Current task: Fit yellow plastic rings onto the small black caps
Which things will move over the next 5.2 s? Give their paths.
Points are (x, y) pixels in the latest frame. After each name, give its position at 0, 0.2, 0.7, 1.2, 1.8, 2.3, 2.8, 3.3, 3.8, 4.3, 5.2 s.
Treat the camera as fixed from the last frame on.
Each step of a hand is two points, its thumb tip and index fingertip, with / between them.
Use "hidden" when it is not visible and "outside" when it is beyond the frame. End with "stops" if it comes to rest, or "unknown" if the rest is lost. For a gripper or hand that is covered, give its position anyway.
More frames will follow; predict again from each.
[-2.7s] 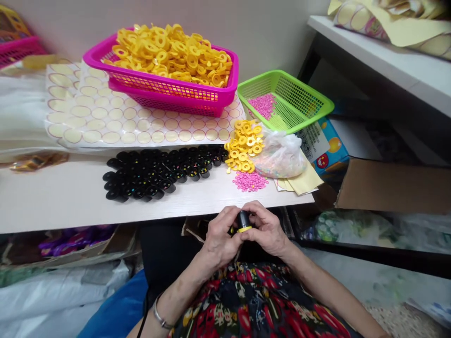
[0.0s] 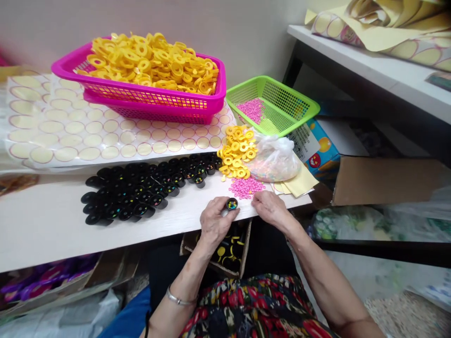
left hand: (236, 209)/(232, 201) (236, 210)/(233, 202) (239, 211)/(233, 201) (238, 209)/(234, 205) (230, 211)/(233, 205) (237, 210)/(233, 205) (233, 214)/(227, 197) (232, 204)/(229, 198) (222, 202)/(221, 203) (229, 197)/(229, 203) (226, 197)/(228, 207)
right hand: (255, 203)/(254, 206) (256, 201)/(256, 205) (252, 205)/(250, 207) (244, 199)/(239, 201) (236, 205)/(233, 208) (244, 185)/(240, 186) (244, 175)/(241, 177) (239, 206)/(235, 198) (233, 208)/(230, 198) (229, 207)/(226, 201) (229, 192)/(229, 201)

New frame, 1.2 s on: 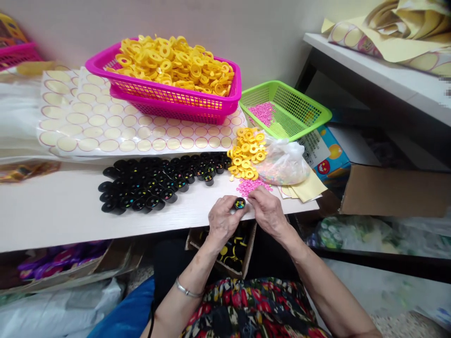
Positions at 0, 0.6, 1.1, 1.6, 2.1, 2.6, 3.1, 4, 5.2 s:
small black cap: (240, 204) (237, 206) (239, 204) (236, 203) (238, 204) (240, 206) (239, 206) (237, 205) (272, 257)
yellow plastic ring with tab: hidden hidden hidden hidden (244, 198) (243, 201) (240, 201) (237, 202) (274, 262)
left hand: (245, 209)/(242, 205) (238, 210)/(241, 205) (244, 209)/(241, 204) (240, 213)/(235, 196) (243, 202)/(239, 197) (232, 200)/(231, 201) (238, 195)/(238, 202) (236, 195)/(236, 206) (282, 282)/(282, 253)
right hand: (252, 199)/(248, 201) (244, 204)/(240, 207) (253, 186)/(249, 186) (253, 176)/(250, 178) (250, 205)/(245, 197) (242, 207)/(239, 197) (238, 206)/(235, 199) (239, 191)/(237, 199) (287, 255)/(256, 245)

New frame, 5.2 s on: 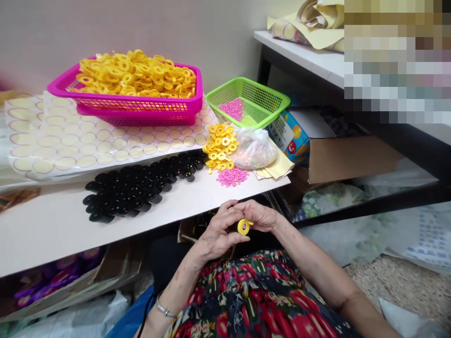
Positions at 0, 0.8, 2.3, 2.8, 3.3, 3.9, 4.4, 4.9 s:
small black cap: (242, 224) (231, 221) hidden hidden hidden hidden hidden hidden
yellow plastic ring with tab: (244, 227) (233, 222) hidden hidden hidden hidden hidden hidden
small black cap: hidden hidden (201, 185) (213, 188) (214, 188) (215, 189) (211, 191) (215, 190)
left hand: (251, 241)/(252, 221) (243, 237)/(241, 223) (204, 186)/(201, 188) (215, 191)/(213, 187) (216, 192)/(214, 189) (219, 192)/(216, 189) (216, 193)/(216, 192) (220, 191)/(216, 190)
right hand: (250, 218)/(230, 218) (234, 230)/(223, 215) (242, 184)/(239, 188) (239, 181)/(239, 185) (241, 184)/(241, 189) (219, 183)/(219, 187) (216, 190)/(214, 192) (219, 180)/(219, 183)

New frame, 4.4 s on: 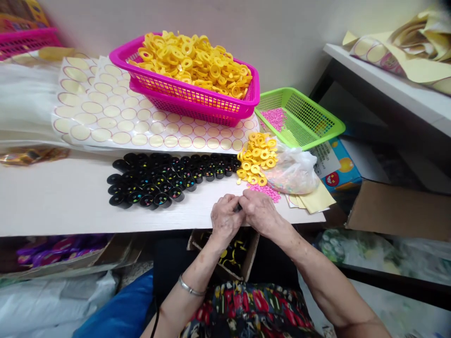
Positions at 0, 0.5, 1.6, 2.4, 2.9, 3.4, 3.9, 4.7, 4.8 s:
left hand: (244, 208)/(243, 206) (249, 208)/(244, 204) (247, 209)/(242, 205) (245, 209)/(239, 197) (244, 212)/(239, 198) (233, 203)/(235, 198) (242, 198)/(243, 200) stops
right hand: (247, 206)/(242, 207) (254, 197)/(253, 200) (259, 186)/(255, 188) (259, 182)/(256, 186) (254, 172)/(256, 170) (243, 209)/(246, 206) (245, 196)/(241, 202) stops

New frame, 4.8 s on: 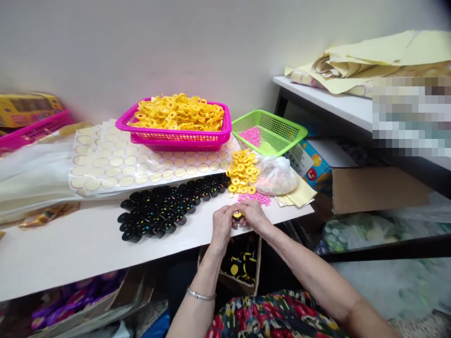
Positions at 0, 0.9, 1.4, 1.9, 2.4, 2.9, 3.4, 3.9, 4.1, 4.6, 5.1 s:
small black cap: (237, 220) (249, 232) (269, 251) (261, 252) (267, 257) (259, 258) (251, 257) (242, 259) (243, 255) (246, 258) (243, 262)
yellow plastic ring with tab: (237, 215) (252, 231) (275, 252) (267, 251) (272, 258) (264, 256) (255, 257) (246, 257) (245, 254) (250, 258) (243, 261)
left hand: (238, 205)/(238, 211) (260, 240)/(256, 229) (277, 254)/(279, 245) (270, 256)/(274, 250) (275, 262)/(279, 258) (266, 261)/(270, 255) (252, 260)/(259, 256) (254, 265)/(248, 254) (248, 261)/(247, 249) (241, 264)/(245, 249) (221, 268)/(232, 255)
right hand: (236, 205)/(237, 211) (267, 241)/(253, 222) (286, 272)/(260, 237) (265, 262)/(257, 242) (269, 271)/(260, 250) (263, 270)/(252, 250) (253, 260)/(245, 250) (243, 274)/(237, 250) (243, 266)/(241, 251) (251, 268)/(243, 251) (243, 269)/(241, 266)

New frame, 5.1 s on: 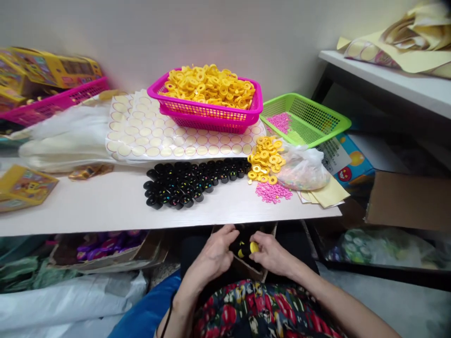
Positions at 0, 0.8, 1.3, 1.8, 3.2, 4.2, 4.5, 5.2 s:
small black cap: hidden (199, 196) (199, 196) (199, 193) (256, 206) (257, 204) stops
left hand: (232, 249)/(245, 240) (208, 200)/(203, 199) (206, 198)/(193, 192) (208, 191)/(197, 190) (258, 212)/(261, 203) (261, 208)/(258, 201) (262, 208)/(256, 195) (264, 208)/(253, 191)
right hand: (253, 255)/(251, 251) (286, 202)/(280, 203) (281, 202)/(280, 208) (282, 201)/(282, 205) (261, 201)/(261, 209) (284, 193)/(279, 193) (270, 179)/(268, 179) (277, 177)/(276, 174)

